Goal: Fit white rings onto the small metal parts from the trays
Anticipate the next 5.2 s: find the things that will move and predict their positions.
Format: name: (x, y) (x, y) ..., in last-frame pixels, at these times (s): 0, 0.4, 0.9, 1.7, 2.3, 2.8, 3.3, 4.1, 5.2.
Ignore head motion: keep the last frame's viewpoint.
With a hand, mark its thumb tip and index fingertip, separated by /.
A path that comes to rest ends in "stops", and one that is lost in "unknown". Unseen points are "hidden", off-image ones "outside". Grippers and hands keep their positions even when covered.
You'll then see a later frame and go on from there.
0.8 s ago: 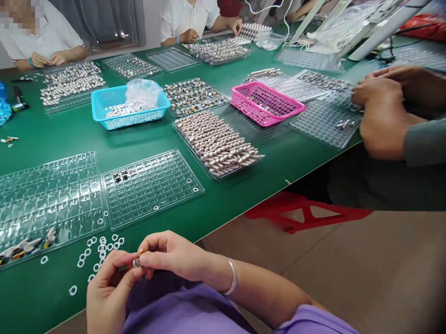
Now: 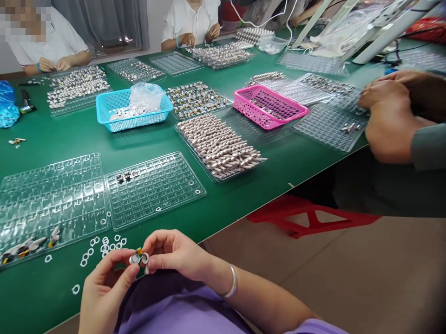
white earbud with orange tape and metal cap: (141, 259) (143, 264) (142, 264) (148, 263) (151, 271) (152, 276) (152, 282) (150, 270) (147, 274)
left hand: (136, 264)/(134, 255) (138, 265)/(139, 254) (135, 261)/(140, 250) (137, 275)/(139, 270) (142, 275)/(140, 279) (142, 278)/(140, 280) (143, 285)/(150, 274) (141, 279)/(150, 268) (146, 281)/(144, 272)
right hand: (148, 268)/(145, 255) (151, 277)/(144, 260) (148, 276)/(145, 260) (149, 274)/(150, 258) (147, 280)/(149, 269) (148, 281)/(141, 272) (145, 275)/(146, 278) (155, 278)/(149, 274) (153, 276)/(146, 277)

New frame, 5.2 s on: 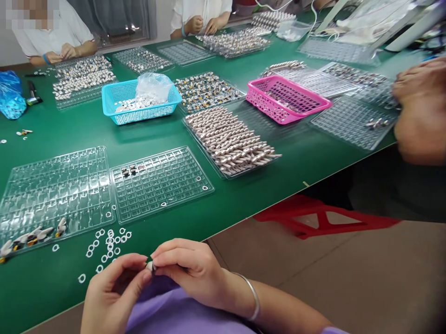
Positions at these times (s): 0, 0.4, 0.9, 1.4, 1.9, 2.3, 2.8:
left hand: (150, 274)/(148, 265) (154, 273)/(160, 292) (151, 274)/(155, 303) stops
right hand: (158, 270)/(151, 271) (159, 272)/(151, 274) (161, 276)/(148, 276) (162, 276)/(150, 278) stops

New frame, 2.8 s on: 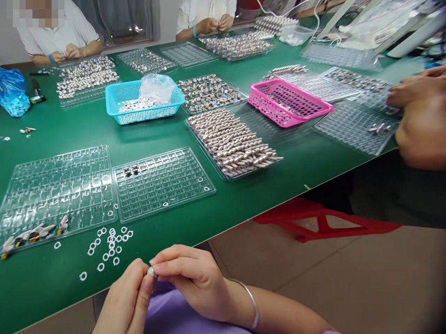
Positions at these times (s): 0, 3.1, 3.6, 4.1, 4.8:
white earbud with orange tape and metal cap: (152, 272) (250, 153) hidden hidden hidden
white earbud stem with orange tape: (25, 237) (25, 237) (25, 237) (33, 242) (133, 260)
right hand: (164, 273)/(153, 277) (250, 154)/(244, 154) unknown

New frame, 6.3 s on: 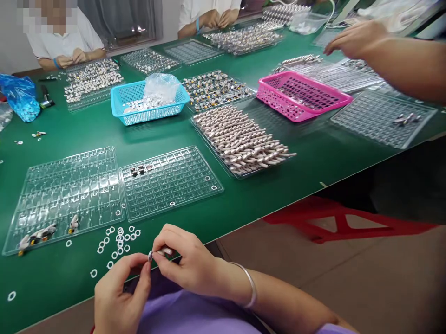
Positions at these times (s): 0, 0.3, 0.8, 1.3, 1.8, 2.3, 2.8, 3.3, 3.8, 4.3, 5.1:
white earbud stem with orange tape: (160, 252) (160, 254) (161, 256) (160, 255) (173, 236) (181, 208) (176, 235) (176, 259) (172, 266) (166, 265) (172, 239)
small round metal earbud cap: (149, 167) (149, 167) (149, 167) (149, 167) (149, 167) (149, 162) (155, 209) (149, 239) (150, 241) (150, 243) (153, 244)
thin white ring: (150, 255) (148, 258) (151, 259) (151, 264) (133, 241) hidden hidden hidden hidden hidden hidden
left hand: (146, 266)/(149, 264) (146, 264)/(150, 265) (148, 265)/(152, 268) (149, 268)/(153, 276) (131, 244)/(126, 259) (153, 160)/(151, 163) (155, 209)/(161, 203) (154, 247)/(148, 237) (150, 248)/(149, 238) (149, 249)/(150, 240) (154, 251)/(150, 241)
right hand: (158, 254)/(159, 261) (155, 257)/(158, 262) (157, 259)/(159, 263) (154, 264)/(159, 265) (163, 241)/(170, 242) (178, 208)/(178, 213) (174, 238)/(173, 242) (175, 260)/(170, 266) (174, 267)/(168, 269) (169, 268)/(162, 265) (165, 243)/(170, 248)

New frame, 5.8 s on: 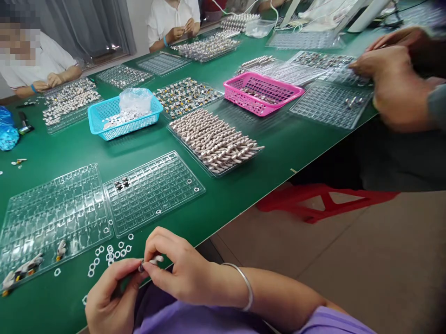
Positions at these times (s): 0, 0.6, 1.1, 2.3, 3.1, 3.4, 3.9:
white earbud stem with orange tape: (153, 262) (155, 261) (153, 266) (152, 260) (154, 264) (155, 273) (153, 269)
small round metal earbud cap: (141, 267) (142, 273) (140, 267) (147, 265) (150, 266) stops
left hand: (138, 273)/(138, 267) (144, 277)/(144, 273) (142, 269)/(137, 264) (145, 266)/(141, 274) (151, 268)/(149, 264) (144, 277)/(147, 270) (145, 280)/(152, 272)
right hand: (148, 266)/(152, 271) (142, 276)/(146, 272) (152, 255)/(145, 265) (148, 285)/(152, 260) (147, 281)/(154, 269) (152, 263)/(150, 267) (154, 282)/(152, 271)

